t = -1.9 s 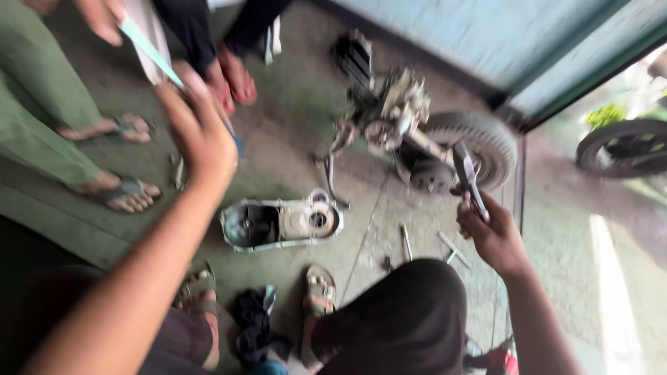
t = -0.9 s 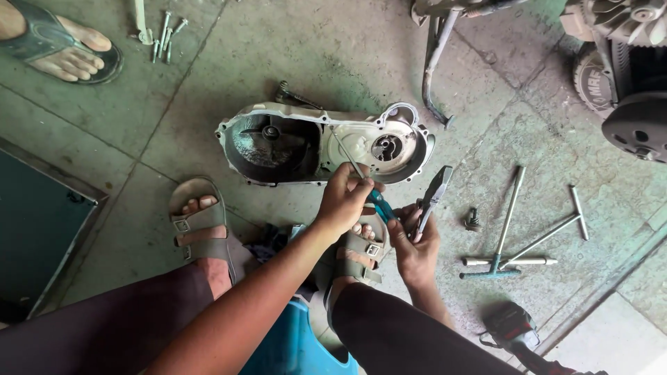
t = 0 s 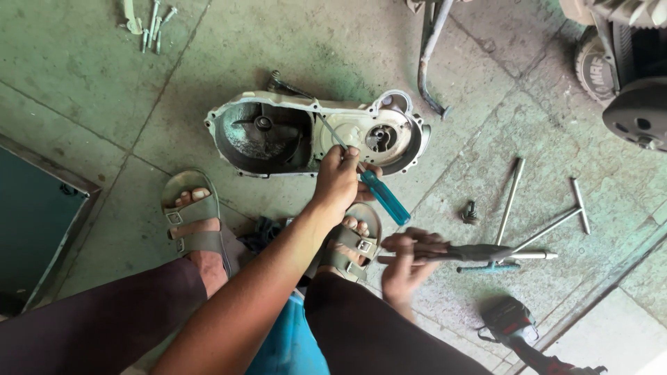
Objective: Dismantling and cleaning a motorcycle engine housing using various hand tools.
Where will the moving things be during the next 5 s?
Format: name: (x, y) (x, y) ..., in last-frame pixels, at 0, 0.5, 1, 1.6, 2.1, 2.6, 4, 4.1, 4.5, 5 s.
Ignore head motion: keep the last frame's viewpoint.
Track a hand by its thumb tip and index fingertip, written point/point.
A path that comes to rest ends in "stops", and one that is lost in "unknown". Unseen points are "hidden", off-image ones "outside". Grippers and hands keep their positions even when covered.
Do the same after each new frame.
blue-handled screwdriver: (363, 170) (361, 163) (357, 164) (353, 165) (351, 162) (353, 164) (370, 177) (370, 176) (368, 179) (364, 176)
metal pliers: (453, 253) (441, 257) (418, 232) (408, 238) (414, 247) (405, 243) (416, 251) (416, 255) (393, 299) (403, 259)
left hand: (354, 146)/(359, 156) (352, 139)/(357, 146) (348, 141)/(350, 149) (347, 142)/(351, 150) (344, 140)/(347, 146) (347, 143)/(350, 148) (376, 158)/(373, 167) (375, 159)/(373, 167) (376, 159)/(374, 170) (373, 158)/(370, 165)
right hand: (403, 239)/(426, 229) (402, 243)/(417, 239) (403, 225)/(403, 231) (383, 232)/(387, 232) (417, 241)/(403, 238) (396, 239)/(388, 248) (384, 261)/(402, 263) (387, 271)/(407, 260) (417, 293)/(387, 279) (418, 263)/(405, 257)

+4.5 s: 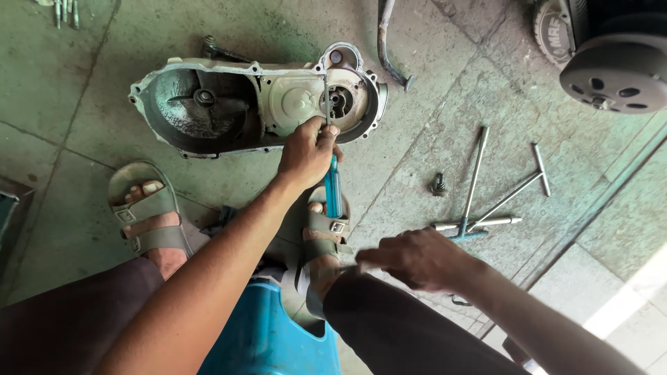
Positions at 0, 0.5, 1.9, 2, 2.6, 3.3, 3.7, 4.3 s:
blue-handled screwdriver: (330, 148) (326, 145) (333, 141) (333, 140) (327, 139) (328, 138) (328, 137) (327, 131)
metal pliers: (365, 267) (372, 226) (371, 230) (371, 228) (366, 242) (356, 236) (357, 220) (357, 217)
left hand: (337, 126)/(336, 137) (333, 125)/(331, 133) (339, 119)/(334, 130) (339, 119)/(335, 129) (332, 118)/(329, 129) (334, 122)/(331, 128) (333, 119)/(333, 124) (333, 119)/(330, 119)
right hand: (389, 258)/(358, 248) (387, 229)/(374, 224) (383, 236)/(372, 228) (382, 236)/(370, 229) (370, 249)/(374, 242) (351, 237)/(369, 241) (353, 224)/(354, 206) (362, 224)/(361, 212)

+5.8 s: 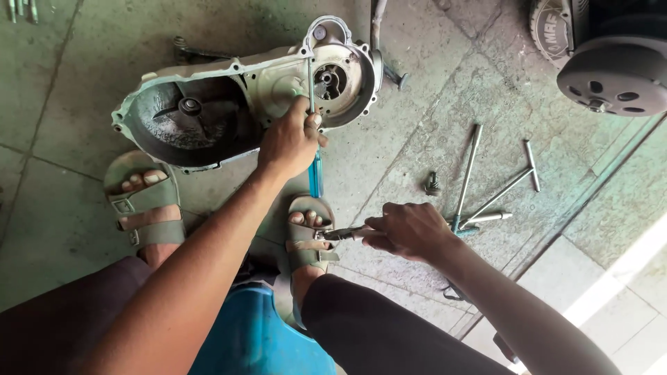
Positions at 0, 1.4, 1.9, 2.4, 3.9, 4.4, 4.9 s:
blue-handled screwdriver: (314, 130) (315, 129) (323, 133) (329, 129) (326, 131) (326, 131) (262, 52)
metal pliers: (360, 232) (352, 242) (355, 220) (342, 235) (325, 209) (315, 236) (391, 186)
aluminium engine housing cover: (248, 102) (248, 102) (248, 102) (248, 102) (248, 102) (256, 109) (278, 101)
left hand: (318, 117)/(317, 110) (318, 115)/(317, 111) (328, 123)/(324, 121) (337, 114)/(329, 113) (338, 109)/(333, 111) (335, 117)/(333, 109) (293, 68)/(268, 16)
right hand: (364, 244)/(369, 230) (354, 256)/(361, 243) (360, 239)/(354, 222) (349, 249)/(344, 231) (337, 240)/(332, 228) (326, 253)/(317, 228) (380, 201)/(380, 206)

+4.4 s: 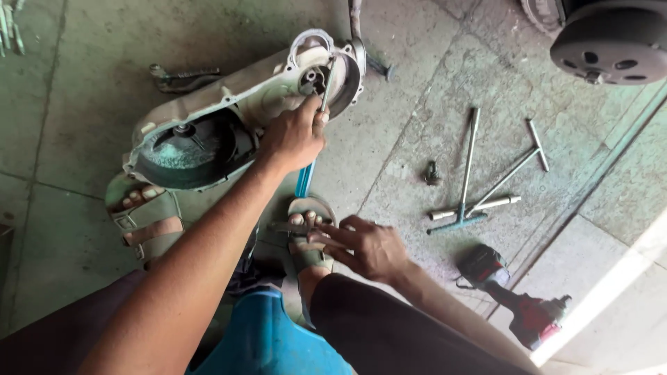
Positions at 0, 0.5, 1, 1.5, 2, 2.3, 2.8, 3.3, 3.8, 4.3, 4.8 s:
blue-handled screwdriver: (317, 130) (238, 61) (180, 134) (262, 107) (273, 82) (304, 82) (267, 82) (256, 79) stops
metal pliers: (315, 235) (391, 178) (375, 119) (338, 143) (379, 81) (383, 80) (347, 140) (324, 141) (315, 148) (320, 152) (305, 149)
aluminium engine housing cover: (247, 117) (262, 106) (237, 125) (224, 122) stops
left hand: (324, 115)/(321, 107) (271, 72)/(238, 25) (211, 133)/(192, 122) (246, 68)/(265, 74) (300, 74)/(288, 41) (320, 93)/(326, 65) (304, 96)/(291, 89) (292, 96)/(276, 89) (291, 105)/(280, 94) (292, 98)/(272, 94) (281, 103)/(273, 97)
right hand: (327, 251)/(315, 227) (381, 195)/(382, 200) (362, 136)/(355, 143) (322, 156)/(319, 158) (350, 123)/(370, 106) (374, 86)/(371, 75) (325, 157)/(346, 126) (296, 164)/(329, 126) (282, 172)/(318, 134) (290, 172)/(319, 141) (277, 163)/(294, 141)

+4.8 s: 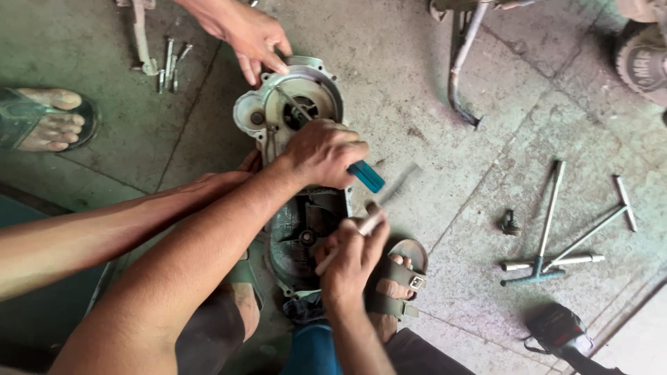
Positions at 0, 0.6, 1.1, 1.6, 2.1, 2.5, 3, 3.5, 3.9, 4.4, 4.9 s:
blue-handled screwdriver: (333, 144) (334, 143) (335, 141) (336, 142) (353, 194) (261, 108) (263, 107) (268, 110) (270, 107) (266, 115) (262, 119)
metal pliers: (375, 214) (381, 224) (383, 223) (400, 226) (439, 188) (426, 114) (415, 108) (402, 116) (418, 133) (511, 215) (425, 216)
left hand: (354, 162)/(349, 157) (358, 167)/(353, 161) (356, 164)/(353, 155) (355, 155)/(346, 156) (367, 209)/(372, 208) (279, 108)/(256, 98) (277, 108)/(259, 97) (276, 115)/(261, 97) (283, 103)/(262, 95) (277, 113)/(252, 103) (276, 117)/(243, 105)
right hand: (348, 225)/(365, 204) (362, 226)/(370, 216) (363, 227)/(371, 214) (378, 226)/(391, 217) (433, 208)/(424, 185) (426, 131)/(414, 136) (414, 125)/(411, 131) (397, 132)/(395, 139) (407, 155)/(418, 137) (504, 237)/(516, 220) (424, 237)/(424, 237)

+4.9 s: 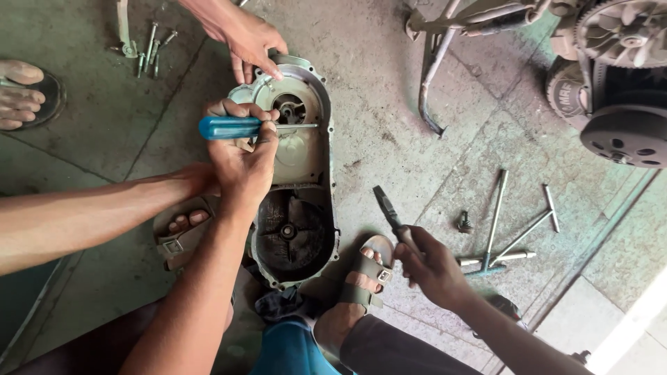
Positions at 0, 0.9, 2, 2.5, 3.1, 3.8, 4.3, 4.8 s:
blue-handled screwdriver: (261, 127) (274, 137) (251, 105) (341, 118) (367, 108) (305, 115) (318, 121) (330, 132)
metal pliers: (402, 231) (307, 159) (291, 146) (393, 178) (357, 194) (466, 185) (433, 180) (417, 80)
left hand: (273, 126)/(244, 111) (291, 139)/(283, 124) (268, 96)/(244, 90) (365, 108)/(360, 75) (388, 104)/(391, 79) (308, 115)/(299, 85) (323, 121)/(317, 95) (342, 132)/(337, 99)
right hand: (402, 251)/(400, 250) (356, 180)/(325, 145) (334, 160)/(294, 128) (383, 196)/(395, 173) (351, 216)/(364, 185) (465, 216)/(469, 181) (439, 208)/(442, 173) (432, 122)/(431, 76)

